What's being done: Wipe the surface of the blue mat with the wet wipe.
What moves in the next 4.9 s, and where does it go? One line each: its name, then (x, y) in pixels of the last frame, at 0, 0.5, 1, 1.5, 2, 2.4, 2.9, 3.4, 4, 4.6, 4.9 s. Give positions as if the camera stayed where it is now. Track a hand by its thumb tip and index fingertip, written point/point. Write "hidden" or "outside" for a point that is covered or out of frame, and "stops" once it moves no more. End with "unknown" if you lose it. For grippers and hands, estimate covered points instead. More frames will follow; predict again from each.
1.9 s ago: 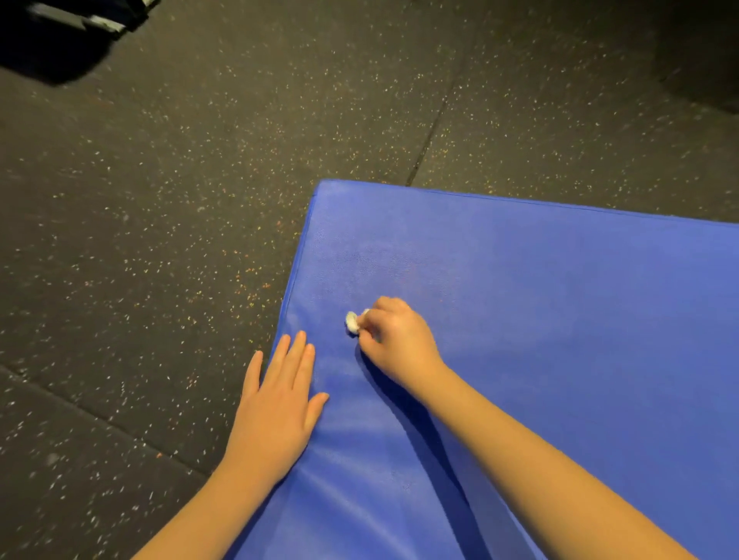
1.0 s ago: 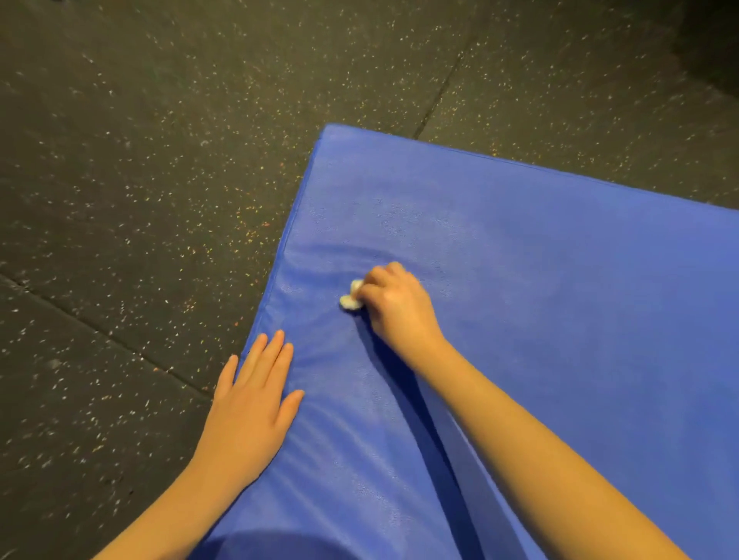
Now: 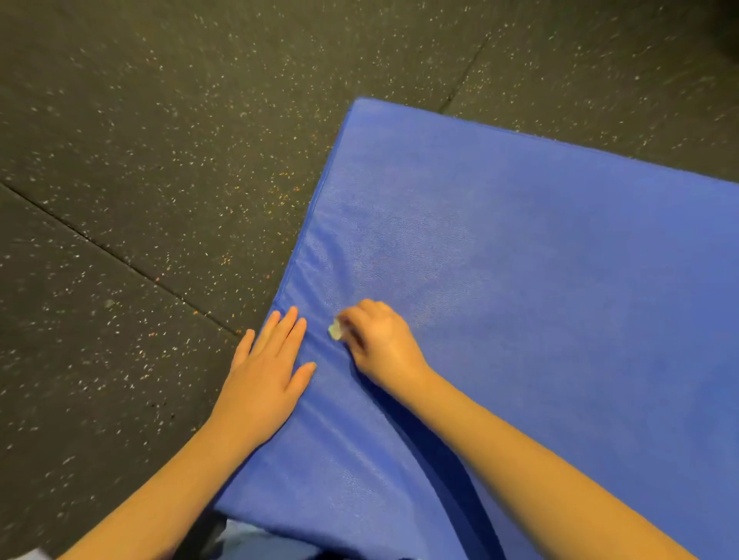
crumpled white wet wipe: (337, 330) (343, 387) (344, 411) (320, 514) (366, 524) (402, 456) (367, 434) (326, 399) (335, 352) (365, 302) (348, 311)
blue padded gym mat: (531, 358) (531, 358) (531, 358) (531, 358) (531, 358) (531, 358) (582, 358) (531, 347) (491, 334) stops
left hand: (311, 363)/(301, 316) (309, 376)/(295, 333) (302, 382)/(287, 351) (304, 383)/(285, 341) (304, 385)/(286, 342) (302, 384)/(280, 340) (296, 371)/(262, 339) (233, 356)/(204, 328) (280, 360)/(262, 320) (304, 337)/(281, 298) (312, 346)/(294, 313)
right hand: (344, 335)/(343, 327) (345, 389)/(345, 385) (341, 412)/(347, 411) (317, 512)/(316, 505) (374, 520)/(366, 521) (405, 459)/(400, 458) (370, 438)/(367, 433) (330, 402)/(331, 401) (340, 356)/(338, 357) (369, 301)/(375, 304) (357, 322)/(361, 321)

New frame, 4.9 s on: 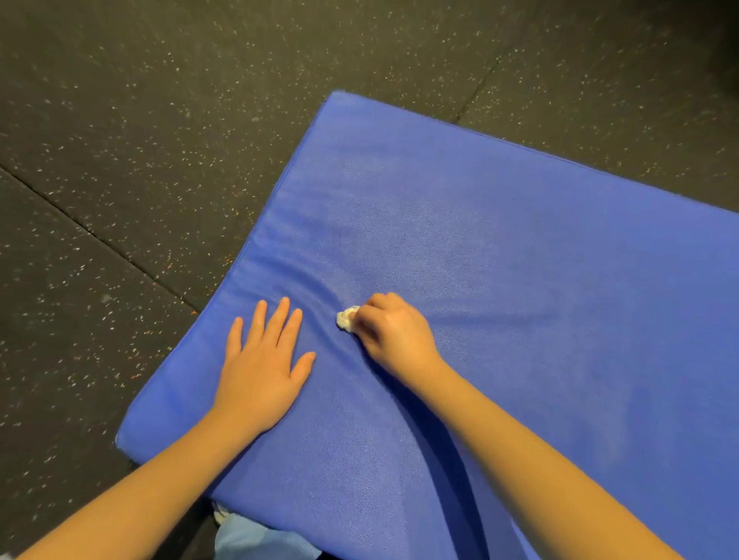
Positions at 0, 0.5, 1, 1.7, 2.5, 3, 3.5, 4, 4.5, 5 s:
crumpled white wet wipe: (348, 319) (383, 262) (424, 206) (463, 153) (482, 136) (456, 160) (455, 199) (420, 241) (438, 253) (414, 277)
left hand: (310, 352)/(293, 318) (330, 308)/(321, 270) (341, 289)/(332, 253) (352, 281)/(339, 257) (351, 278)/(338, 256) (353, 279)/(337, 256) (346, 288)/(334, 259) (347, 288)/(335, 260) (347, 301)/(333, 273) (348, 316)/(330, 291)
right hand: (356, 331)/(360, 330) (392, 270)/(390, 273) (432, 206)/(437, 216) (478, 157)/(473, 162) (455, 160)/(476, 142) (443, 186)/(454, 167) (452, 206)/(455, 215) (429, 256)/(428, 253) (442, 260)/(442, 261) (416, 286)/(415, 288)

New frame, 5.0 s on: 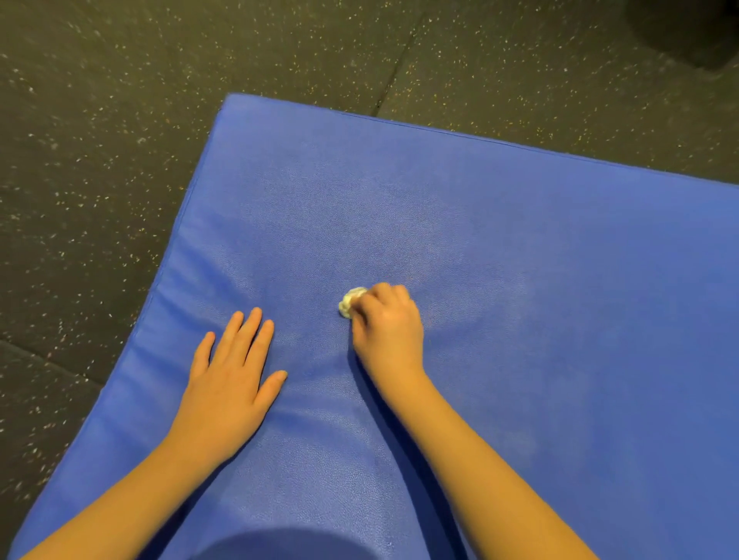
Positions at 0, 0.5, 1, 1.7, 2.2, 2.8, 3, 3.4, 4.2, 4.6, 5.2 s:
crumpled white wet wipe: (352, 301) (330, 343) (320, 398) (297, 533) outside outside outside (384, 555) (418, 494) (318, 453) (310, 469)
blue padded gym mat: (456, 364) (456, 364) (456, 364) (456, 364) (456, 364) (456, 364) (456, 364) (456, 364) (505, 386) (453, 366) (421, 361)
left hand: (284, 363)/(263, 331) (272, 397)/(254, 364) (260, 426)/(244, 367) (243, 474)/(222, 431) (248, 488)/(228, 415) (249, 486)/(229, 420) (248, 487)/(230, 424) (299, 521)/(292, 420) (316, 473)/(293, 456) (200, 433)/(194, 420) (216, 479)/(217, 400)
right hand: (356, 310)/(354, 314) (341, 352)/(341, 355) (339, 410)/(325, 412) (302, 529)/(289, 518) outside outside outside outside/(381, 555) (422, 496)/(419, 490) (318, 455)/(320, 452) (316, 476)/(307, 483)

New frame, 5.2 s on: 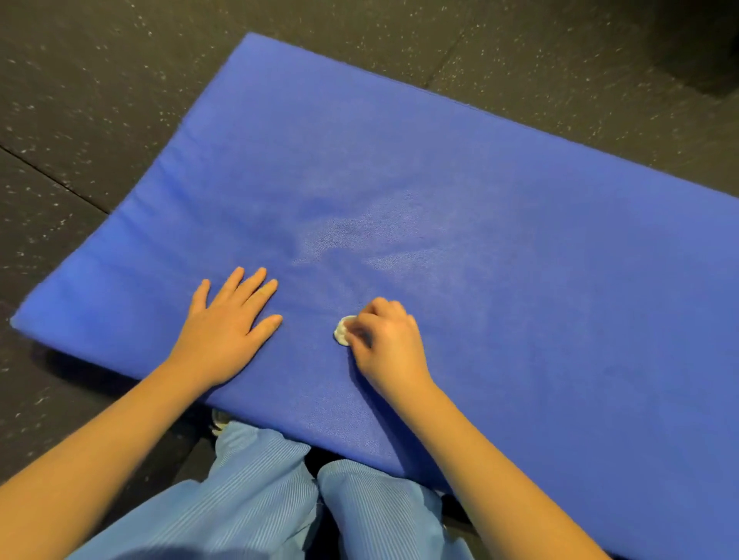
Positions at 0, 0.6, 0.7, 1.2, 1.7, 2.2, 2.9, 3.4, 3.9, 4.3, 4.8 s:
crumpled white wet wipe: (345, 330) (324, 378) (357, 334) (390, 272) (391, 246) (376, 241) (432, 161) (434, 123) (471, 113) (472, 119) (462, 139)
left hand: (276, 317)/(273, 278) (279, 315)/(273, 279) (282, 306)/(272, 278) (291, 313)/(284, 275) (315, 287)/(307, 247) (326, 281)/(319, 251) (344, 250)/(337, 224) (343, 255)/(340, 227) (344, 256)/(341, 229) (348, 247)/(340, 229) (349, 245)/(338, 230)
right hand: (350, 337)/(342, 340) (338, 382)/(335, 390) (376, 340)/(364, 344) (401, 289)/(398, 286) (396, 257)/(391, 259) (384, 255)/(380, 255) (434, 174)/(429, 177) (405, 155)/(427, 126) (441, 139)/(464, 122) (453, 140)/(474, 111) (432, 162)/(457, 137)

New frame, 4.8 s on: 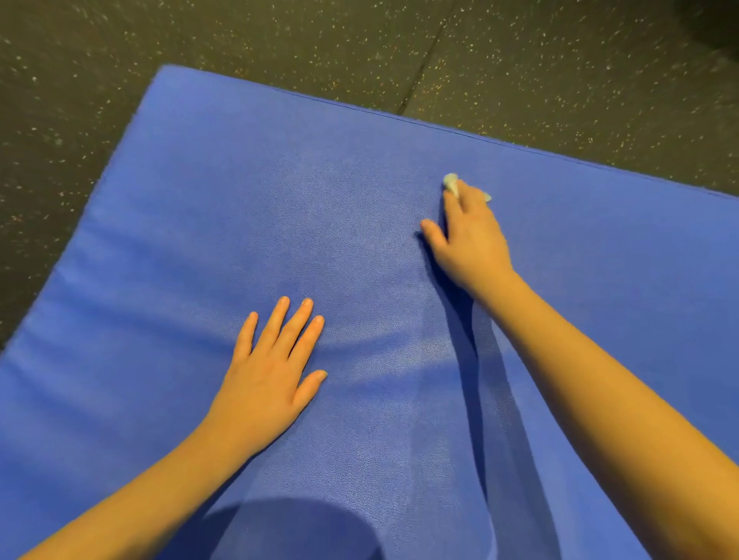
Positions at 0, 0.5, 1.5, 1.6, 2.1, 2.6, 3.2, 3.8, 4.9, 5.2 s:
crumpled white wet wipe: (458, 187) (437, 238) (394, 374) (422, 357) (397, 435) outside outside outside outside (456, 539)
blue padded gym mat: (404, 352) (404, 352) (404, 352) (404, 352) (404, 352) (404, 352) (404, 352) (404, 352) (456, 378) (456, 386)
left hand: (324, 360)/(311, 324) (324, 360)/(310, 324) (316, 431)/(296, 382) (317, 441)/(297, 386) (316, 508)/(305, 409) (326, 518)/(305, 422) (318, 528)/(300, 450) (314, 540)/(300, 452) (392, 509)/(374, 480) (387, 503)/(367, 490)
right hand: (421, 221)/(450, 182) (414, 276)/(430, 239) (395, 380)/(403, 384) (421, 356)/(432, 371) (397, 442)/(406, 458) outside outside outside outside (467, 556)/(459, 542)

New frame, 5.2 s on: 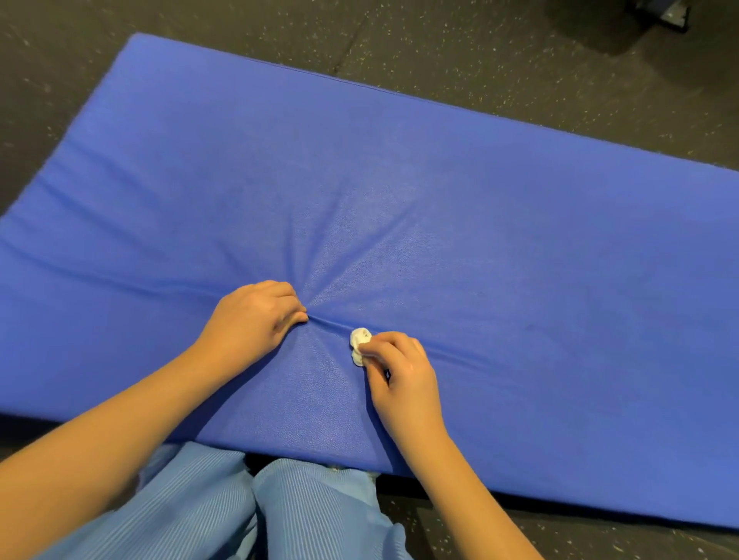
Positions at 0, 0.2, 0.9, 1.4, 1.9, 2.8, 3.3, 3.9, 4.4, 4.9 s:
crumpled white wet wipe: (360, 345) (325, 335) (256, 380) (310, 360) (331, 309) (325, 263) (327, 259) (371, 201) (343, 156) (334, 107)
blue padded gym mat: (375, 271) (361, 270) (338, 270) (332, 274) stops
left hand: (305, 310)/(295, 320) (266, 295)/(257, 304) (214, 313)/(205, 296) (221, 315)/(213, 284) (215, 323)/(213, 289) (242, 305)/(240, 268) (249, 303)/(240, 280) (274, 264)/(265, 238) (272, 247)/(264, 221) (275, 236)/(264, 225)
right hand: (368, 354)/(363, 349) (330, 343)/(328, 336) (269, 387)/(263, 384) (315, 370)/(311, 377) (329, 318)/(326, 324) (324, 283)/(328, 286) (335, 268)/(337, 271) (376, 213)/(371, 216) (348, 174)/(349, 174) (326, 127)/(332, 106)

